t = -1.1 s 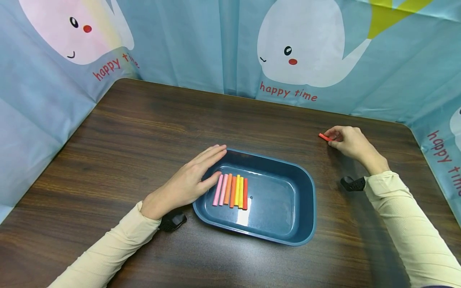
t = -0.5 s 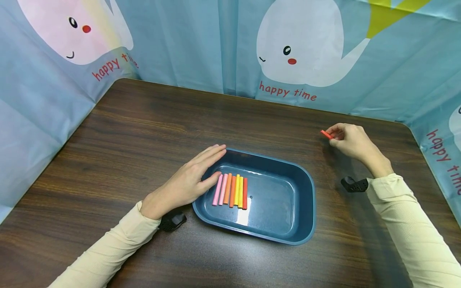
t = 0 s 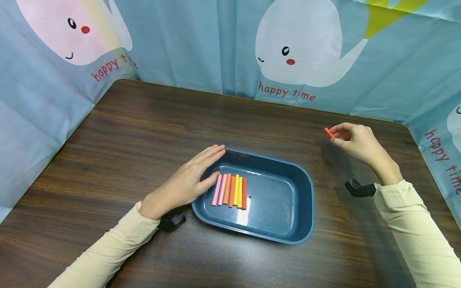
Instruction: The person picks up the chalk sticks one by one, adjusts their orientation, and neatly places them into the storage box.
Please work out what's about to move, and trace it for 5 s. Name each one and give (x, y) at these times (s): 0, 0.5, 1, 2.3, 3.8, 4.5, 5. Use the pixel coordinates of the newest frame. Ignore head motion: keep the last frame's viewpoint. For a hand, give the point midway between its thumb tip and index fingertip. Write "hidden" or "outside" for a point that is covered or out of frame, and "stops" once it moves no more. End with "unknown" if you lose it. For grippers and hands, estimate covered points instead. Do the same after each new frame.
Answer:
red chalk stick: (333, 138) (332, 141) (322, 145) (285, 162) (253, 182) (253, 193) hidden
right hand: (328, 137) (326, 138) (317, 142) (278, 157) (245, 176) (246, 184) unknown

